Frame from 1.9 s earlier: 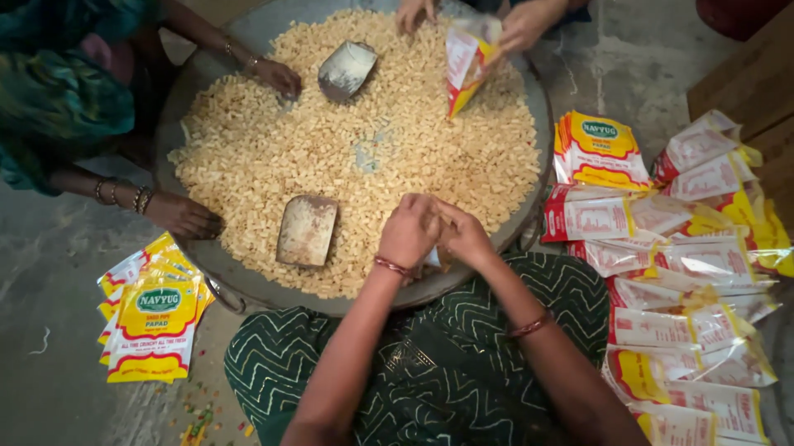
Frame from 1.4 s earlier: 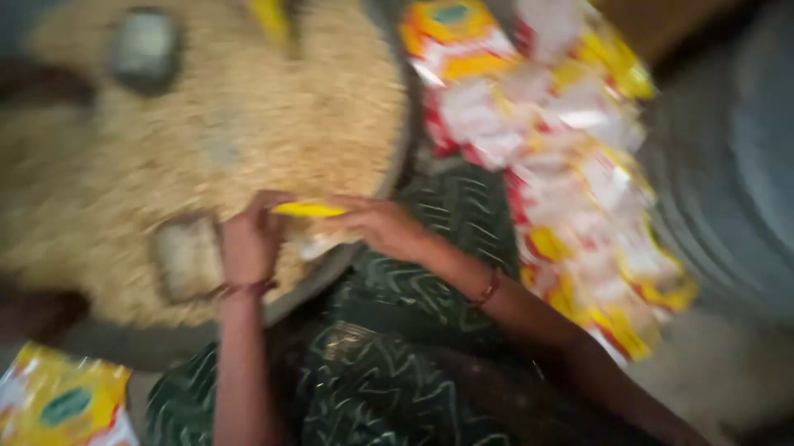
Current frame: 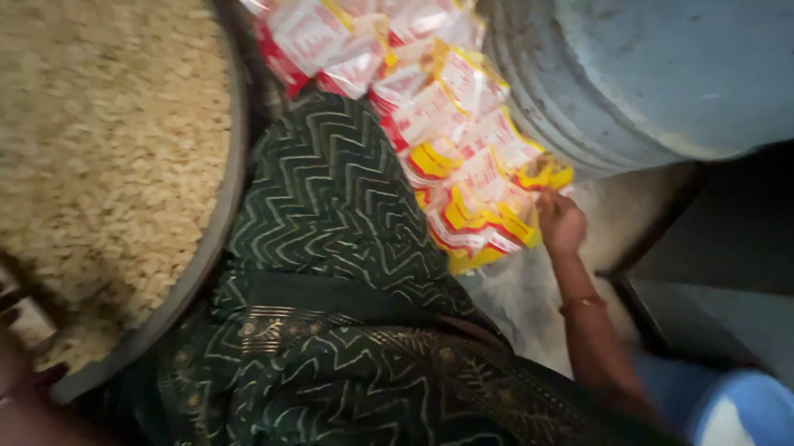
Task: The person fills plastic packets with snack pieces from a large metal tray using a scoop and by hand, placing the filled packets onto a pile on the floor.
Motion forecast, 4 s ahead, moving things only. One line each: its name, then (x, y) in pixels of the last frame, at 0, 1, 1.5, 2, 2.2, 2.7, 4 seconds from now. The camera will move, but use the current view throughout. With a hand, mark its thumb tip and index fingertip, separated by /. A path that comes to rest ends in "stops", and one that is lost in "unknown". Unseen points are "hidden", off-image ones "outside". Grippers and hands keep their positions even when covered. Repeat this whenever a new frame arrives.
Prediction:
metal scoop: (22, 310) (22, 310) (22, 310) (22, 310) (22, 310) (22, 310) (45, 301)
yellow and white plastic packet: (519, 213) hidden hidden hidden hidden (516, 231) hidden
yellow and white plastic packet: outside outside outside (47, 263) (133, 230) (157, 216) (154, 116)
right hand: (543, 199)/(545, 198) (216, 220)/(200, 221) (202, 230)/(187, 230) (140, 253)/(124, 252) (184, 217)/(179, 212) (158, 245)/(166, 239) (181, 128)/(144, 124)

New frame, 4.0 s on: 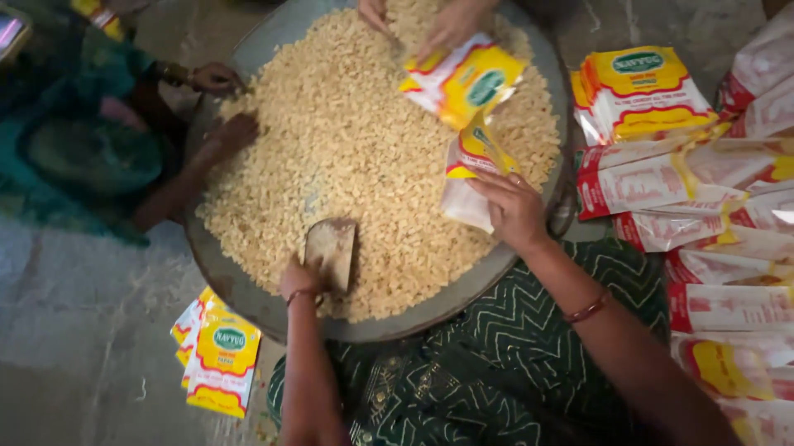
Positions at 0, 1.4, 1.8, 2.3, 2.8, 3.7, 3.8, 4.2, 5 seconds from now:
metal scoop: (330, 251) (381, 263) (381, 263) (381, 263) (399, 266) (388, 258) (388, 261) (399, 228) (343, 247)
yellow and white plastic packet: (478, 176) (523, 133) (504, 136) (488, 151) (471, 176) (432, 206) (427, 214) (436, 222) (453, 205)
left hand: (312, 261)/(301, 257) (495, 165)/(491, 149) (438, 232)/(432, 215) (491, 210)/(490, 175) (376, 259)/(364, 249) (347, 266)/(348, 256) (348, 265)/(348, 254) (390, 203)/(384, 205) (320, 249)/(315, 239)
right hand: (491, 191)/(469, 180) (548, 147)/(539, 130) (528, 157)/(513, 138) (513, 167)/(497, 156) (478, 195)/(460, 184) (447, 213)/(423, 204) (432, 221)/(407, 207) (444, 218)/(424, 191) (480, 201)/(467, 165)

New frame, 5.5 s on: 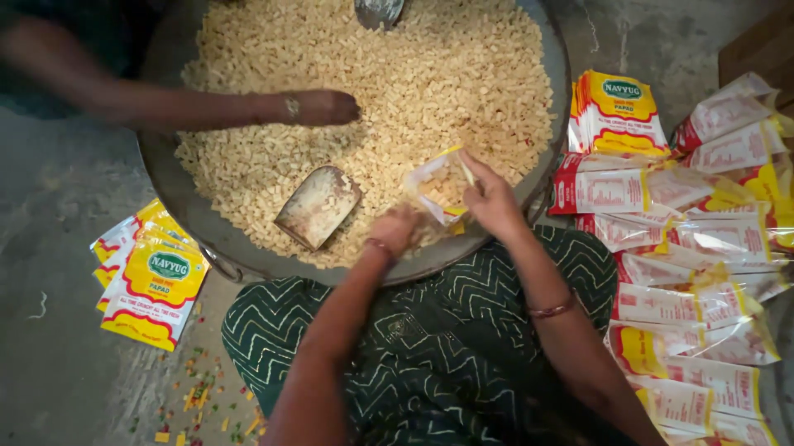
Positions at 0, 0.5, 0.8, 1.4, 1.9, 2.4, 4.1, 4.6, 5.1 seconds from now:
yellow and white plastic packet: (440, 191) (448, 205) (453, 206) (504, 228) outside outside hidden hidden hidden
yellow and white plastic packet: (155, 289) (155, 289) (155, 289) (155, 289) (155, 289) (155, 289) (155, 289) (155, 289) (89, 275)
left hand: (422, 233)/(421, 218) (453, 172)/(441, 155) (449, 184)/(447, 166) (494, 190)/(515, 182) (527, 200)/(533, 189) (330, 190)/(336, 187) (285, 210)/(284, 204) (202, 292)/(177, 285) (125, 298)/(124, 296)
right hand: (468, 194)/(465, 157) (455, 200)/(453, 162) (473, 210)/(462, 179) (528, 276)/(529, 257) outside outside unknown

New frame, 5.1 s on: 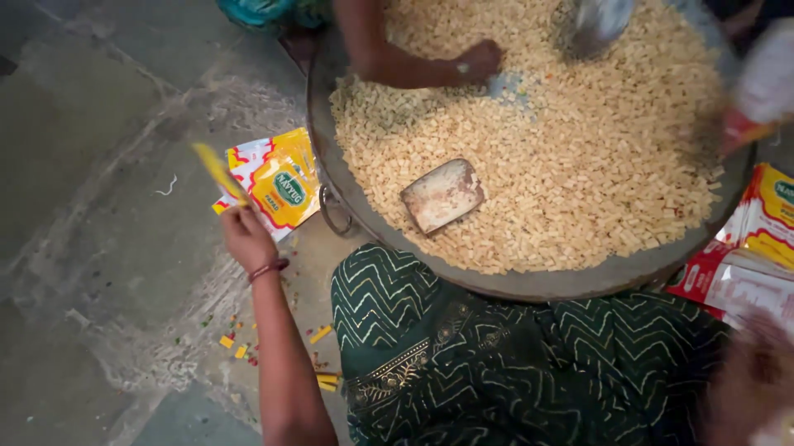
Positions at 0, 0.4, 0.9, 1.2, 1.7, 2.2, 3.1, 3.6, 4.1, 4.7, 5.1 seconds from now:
metal scoop: (442, 196) (442, 196) (442, 196) (442, 196) (442, 196) (442, 196) (502, 236) (512, 227) stops
yellow and white plastic packet: (226, 177) (439, 193) (565, 264) (562, 282) (583, 264) (634, 248) outside (790, 201) (762, 195) (733, 193) (675, 182)
left hand: (248, 209)/(247, 206) (397, 213)/(410, 189) (550, 295)/(549, 268) (548, 285)/(551, 282) (564, 295)/(591, 291) (523, 248)/(530, 234) (505, 195)/(500, 171) (620, 198)/(622, 170) (540, 248)/(554, 234) (555, 231)/(561, 221) (483, 185)/(475, 158)

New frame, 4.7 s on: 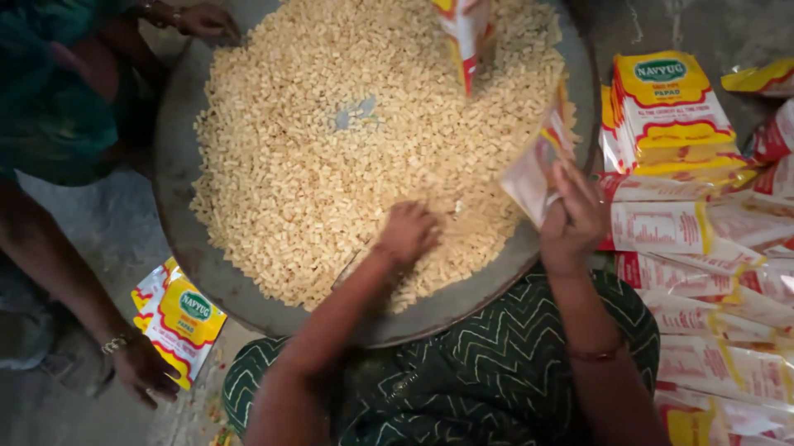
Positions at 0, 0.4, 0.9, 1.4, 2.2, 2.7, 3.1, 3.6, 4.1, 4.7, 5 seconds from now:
metal scoop: (357, 273) (357, 273) (357, 273) (390, 299) (372, 270) (376, 264) (318, 276) (322, 330) (337, 300) (324, 257) (312, 262)
yellow and white plastic packet: (542, 159) (485, 171) (501, 187) (473, 213) (465, 211) (451, 217) (442, 223) (406, 239) (439, 240) (456, 245) (461, 244)
left hand: (440, 236)/(443, 223) (360, 217)/(341, 194) (364, 254)/(362, 240) (410, 253)/(397, 233) (346, 263)/(337, 261) (352, 240)/(354, 234) (299, 254)/(302, 242) (319, 271)/(327, 260) (364, 217)/(358, 218) (315, 240)/(314, 223) (420, 237)/(414, 206)
right hand: (564, 198)/(558, 165) (511, 198)/(492, 182) (511, 219)/(493, 205) (463, 247)/(452, 234) (460, 248)/(446, 233) (465, 243)/(442, 234) (434, 232)/(428, 223) (413, 257)/(385, 232) (458, 239)/(445, 205) (483, 263)/(484, 227) (489, 265)/(498, 227)

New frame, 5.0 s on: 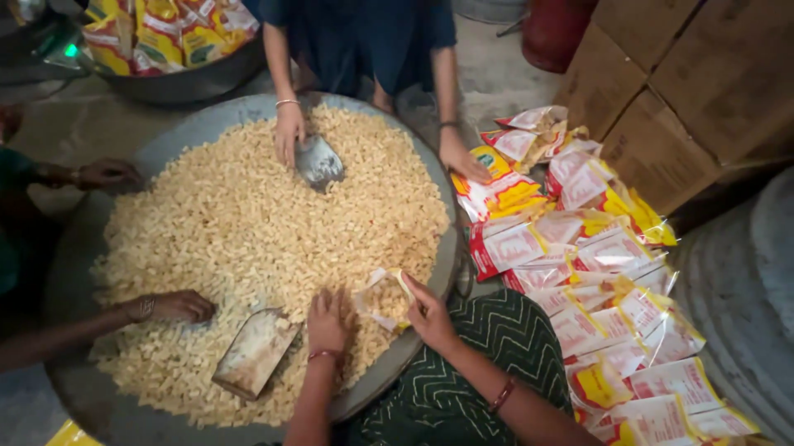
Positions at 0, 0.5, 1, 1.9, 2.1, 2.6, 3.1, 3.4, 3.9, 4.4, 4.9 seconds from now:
yellow and white plastic packet: (385, 299) (386, 304) (374, 312) (359, 334) (363, 330) (355, 325) (357, 351) (372, 340) (360, 325) (353, 330) (380, 334)
left hand: (353, 314)/(341, 290) (391, 355)/(382, 326) (345, 328)/(331, 319) (320, 335)/(317, 329) (329, 386)/(304, 363) (325, 345)/(309, 341) (346, 324)/(337, 319) (365, 348)/(347, 328) (343, 349)/(336, 342) (323, 351)/(321, 347) (320, 335)/(327, 334)
right hand: (410, 307)/(406, 276) (412, 312)/(406, 279) (400, 317)/(387, 285) (381, 335)/(369, 299) (385, 328)/(376, 295) (378, 325)/(374, 295) (369, 351)/(364, 313) (400, 326)/(386, 302) (385, 307)/(368, 303) (381, 341)/(373, 311) (424, 333)/(413, 276)

